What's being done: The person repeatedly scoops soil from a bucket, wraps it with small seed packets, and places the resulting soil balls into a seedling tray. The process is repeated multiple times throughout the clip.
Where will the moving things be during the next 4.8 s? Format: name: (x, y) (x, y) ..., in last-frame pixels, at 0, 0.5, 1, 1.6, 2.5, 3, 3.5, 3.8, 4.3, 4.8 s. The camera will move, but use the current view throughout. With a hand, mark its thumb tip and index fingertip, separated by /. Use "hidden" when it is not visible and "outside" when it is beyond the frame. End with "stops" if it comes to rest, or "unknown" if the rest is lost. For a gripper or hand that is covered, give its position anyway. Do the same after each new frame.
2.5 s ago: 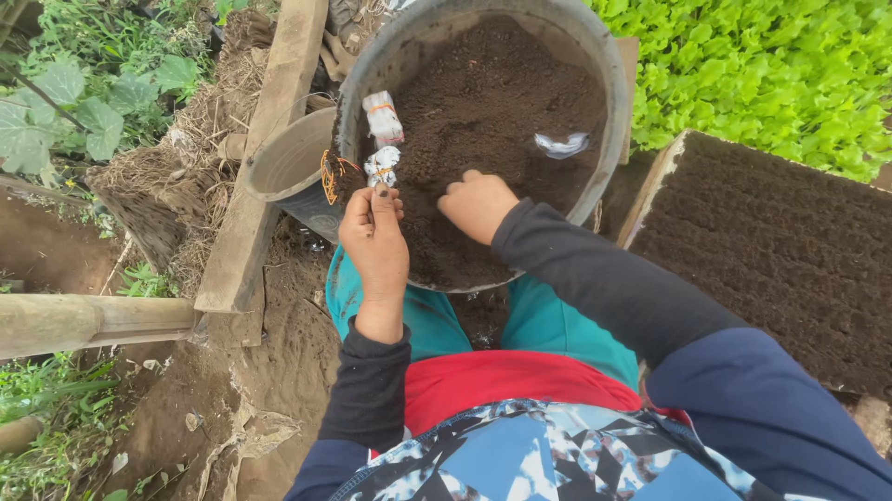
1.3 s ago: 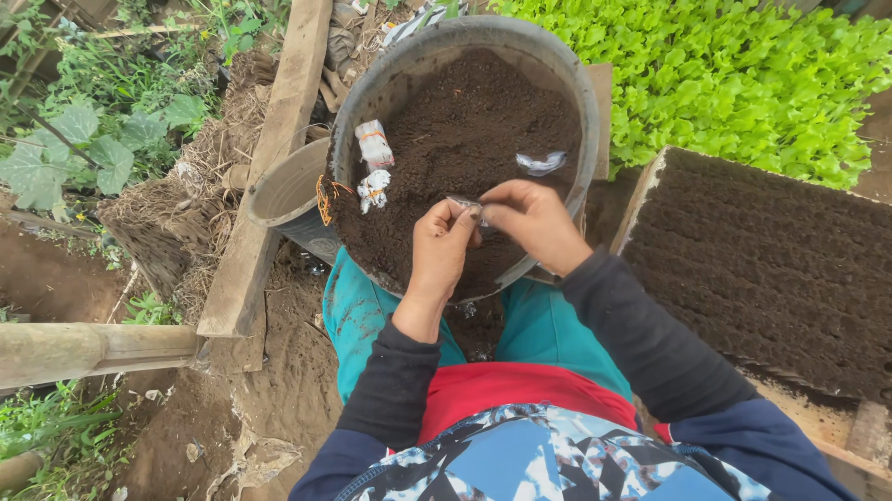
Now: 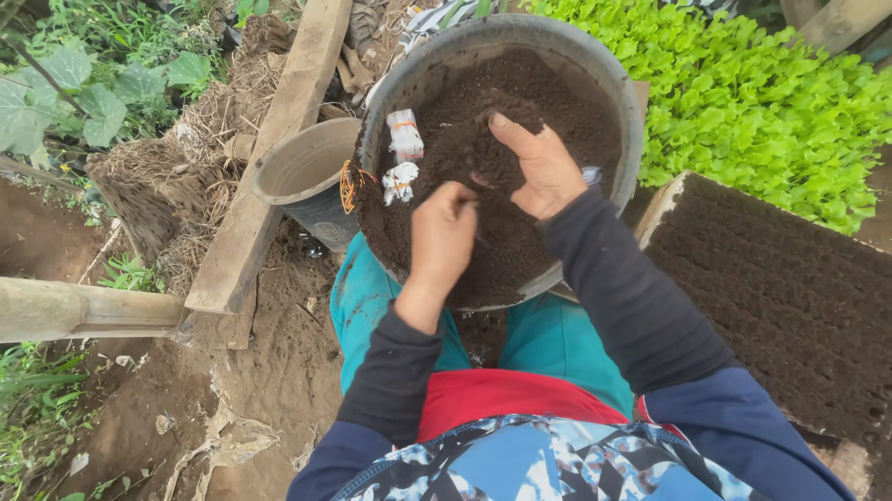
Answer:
small clear plastic seedling bag: (474, 223) (480, 205) (497, 212) (474, 222) (471, 226) (455, 219) (473, 220) (492, 210) (799, 332) (717, 397)
left hand: (467, 205)/(478, 195) (484, 207)/(496, 213) (492, 208)/(511, 204) (444, 178)/(468, 203) (425, 199)/(463, 205) (425, 181)/(453, 203) (424, 191)/(456, 203) (436, 186)/(477, 188) (527, 235)/(525, 242) (548, 252)/(525, 259)
right hand: (488, 122)/(484, 109) (500, 159)/(499, 134) (519, 245)/(513, 229) (539, 205)/(531, 198) (477, 176)/(478, 147) (500, 206)/(486, 192) (484, 186)/(481, 153) (500, 220)/(506, 192) (791, 342)/(819, 334) (711, 401)/(719, 400)

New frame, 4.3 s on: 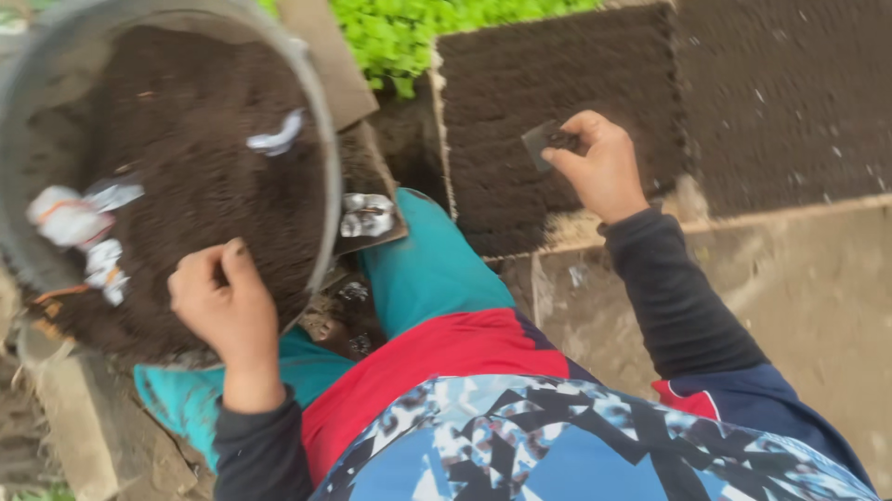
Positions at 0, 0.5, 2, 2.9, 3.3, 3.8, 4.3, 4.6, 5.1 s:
small clear plastic seedling bag: (549, 143) (563, 223) hidden hidden hidden hidden hidden hidden hidden
small clear plastic seedling bag: (114, 195) (114, 195) hidden (236, 229) (210, 238) (217, 251) (147, 278) (193, 230) (226, 235)
left hand: (234, 245)/(237, 253) (253, 253)/(249, 270) (92, 322)/(118, 331) (190, 262)/(192, 251) (179, 253)/(197, 263) (138, 271)/(131, 263) (32, 310)/(40, 289) (163, 263)/(164, 255) (203, 263)/(208, 239)
right hand: (548, 156)/(562, 134) (560, 230)/(567, 224) (184, 218)/(178, 214) (203, 235)/(214, 228) (201, 269)/(190, 255) (214, 278)/(208, 268) (193, 280)/(187, 239) (64, 197)/(56, 170) (152, 228)/(107, 198)

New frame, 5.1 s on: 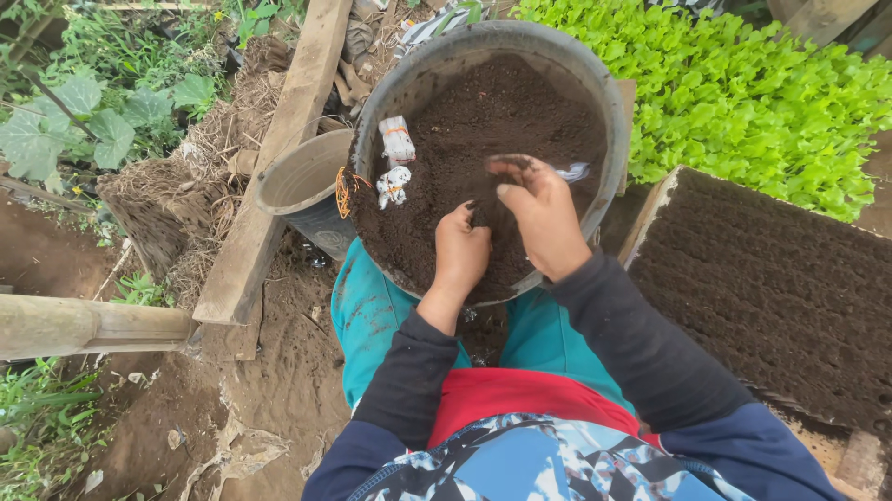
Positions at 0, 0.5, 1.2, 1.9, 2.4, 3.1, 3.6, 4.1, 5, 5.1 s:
small clear plastic seedling bag: (478, 216) (490, 223) (467, 228) (467, 224) (720, 272) (711, 380) hidden hidden hidden hidden
small clear plastic seedling bag: hidden hidden hidden hidden hidden hidden hidden (551, 169) (511, 215) (506, 216)
left hand: (479, 227)/(497, 215) (459, 193)/(478, 202) (425, 194)/(457, 207) (420, 191)/(451, 197) (473, 199)/(493, 219) (530, 235)/(519, 245) (509, 227)/(514, 236) (481, 221)/(485, 235) (514, 209)/(521, 218) (500, 208)/(511, 215)
right hand: (499, 190)/(493, 158) (508, 238)/(497, 228) (485, 168)/(493, 143) (465, 205)/(493, 173) (715, 286)/(741, 275) (707, 378)/(712, 378) (719, 340)/(722, 336) (566, 170)/(571, 175) (517, 222)/(510, 218) (517, 225)/(513, 209)

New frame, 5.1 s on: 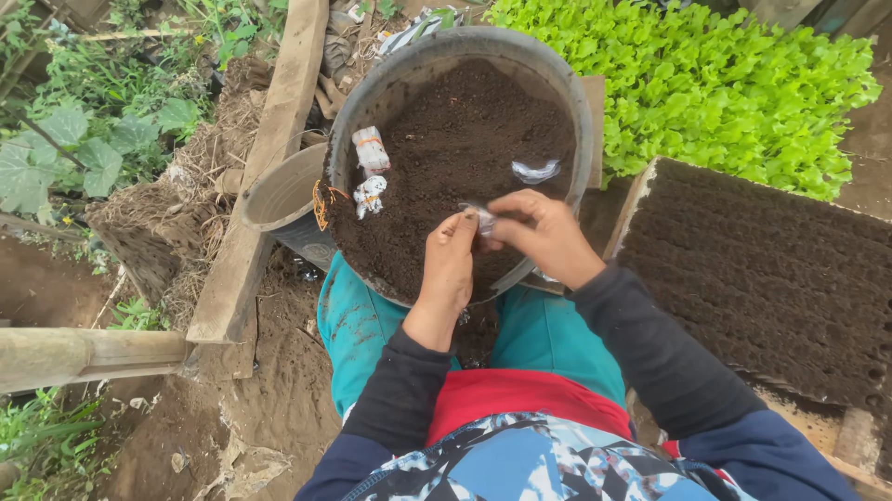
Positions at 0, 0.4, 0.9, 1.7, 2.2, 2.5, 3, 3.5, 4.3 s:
small clear plastic seedling bag: (481, 220) (440, 213) (410, 221) (456, 218) (452, 233) (430, 236) (443, 232) (444, 235) (426, 230)
left hand: (476, 212)/(487, 219) (426, 207)/(433, 193) (394, 203)/(404, 192) (461, 224)/(470, 233) (427, 198)/(459, 213) (401, 187)/(428, 203) (388, 212)/(435, 218) (396, 211)/(438, 214) (376, 202)/(413, 217)
right hand: (491, 228)/(486, 213) (461, 215)/(463, 206) (436, 187)/(437, 172) (485, 202)/(472, 179) (463, 242)/(454, 228) (453, 266)/(468, 228) (442, 159)/(453, 148) (433, 183)/(432, 158) (452, 208)/(449, 192)

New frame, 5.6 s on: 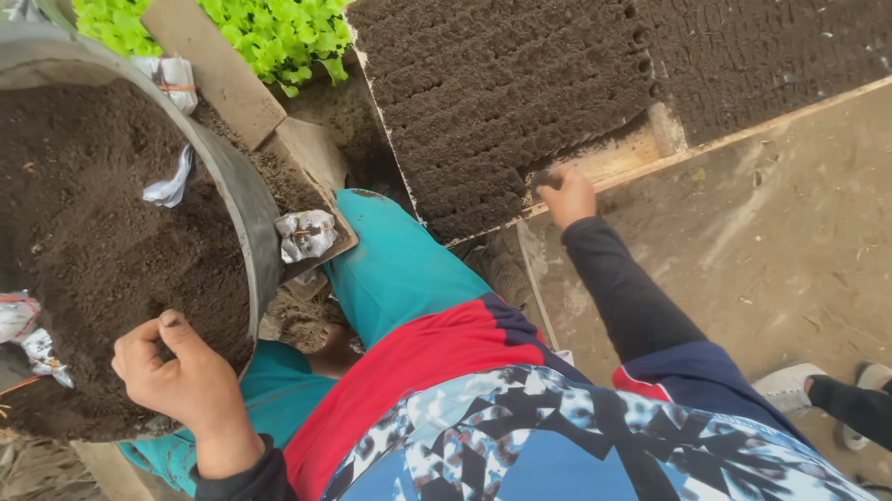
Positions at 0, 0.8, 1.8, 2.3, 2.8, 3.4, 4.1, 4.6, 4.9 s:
small clear plastic seedling bag: hidden hidden (71, 229) (79, 319) (87, 343) outside (103, 327) (77, 347) (80, 363)
left hand: (162, 314)/(173, 333) (129, 339)/(146, 349) (65, 339)/(85, 316) (99, 303)/(118, 312) (72, 356)/(61, 348) outside (126, 331)/(128, 314) (79, 361)/(53, 327) (7, 357)/(44, 364)
right hand: (540, 188)/(549, 178) (483, 163)/(481, 144) (68, 213)/(81, 210) (110, 333)/(90, 328) (120, 341)/(118, 335) (43, 328)/(62, 276) (6, 324)/outside (122, 342)/(111, 337) (123, 329)/(106, 301)

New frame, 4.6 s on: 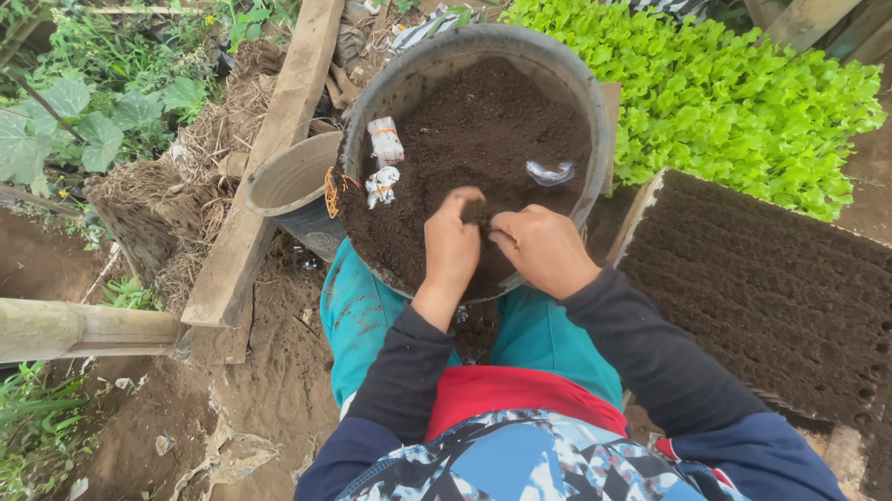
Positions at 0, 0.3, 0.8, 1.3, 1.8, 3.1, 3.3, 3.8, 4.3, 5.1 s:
small clear plastic seedling bag: (477, 214) (452, 220) (456, 225) (460, 225) (447, 219) (709, 245) (789, 341) (719, 377) hidden hidden
left hand: (463, 221)/(483, 196) (428, 183)/(449, 205) (406, 202)/(447, 212) (416, 189)/(450, 191) (407, 176)/(444, 199) (488, 208)/(493, 213) (492, 226)/(494, 230) (499, 238)/(496, 243) (491, 231)/(494, 238) (479, 205)/(485, 199)
right hand: (500, 234)/(494, 226) (494, 227)/(495, 206) (469, 163)/(475, 142) (478, 193)/(473, 182) (453, 246)/(438, 227) (710, 261)/(728, 248) (782, 349)/(808, 345) (714, 380)/(723, 382) (726, 338)/(726, 329) (554, 160)/(557, 158)

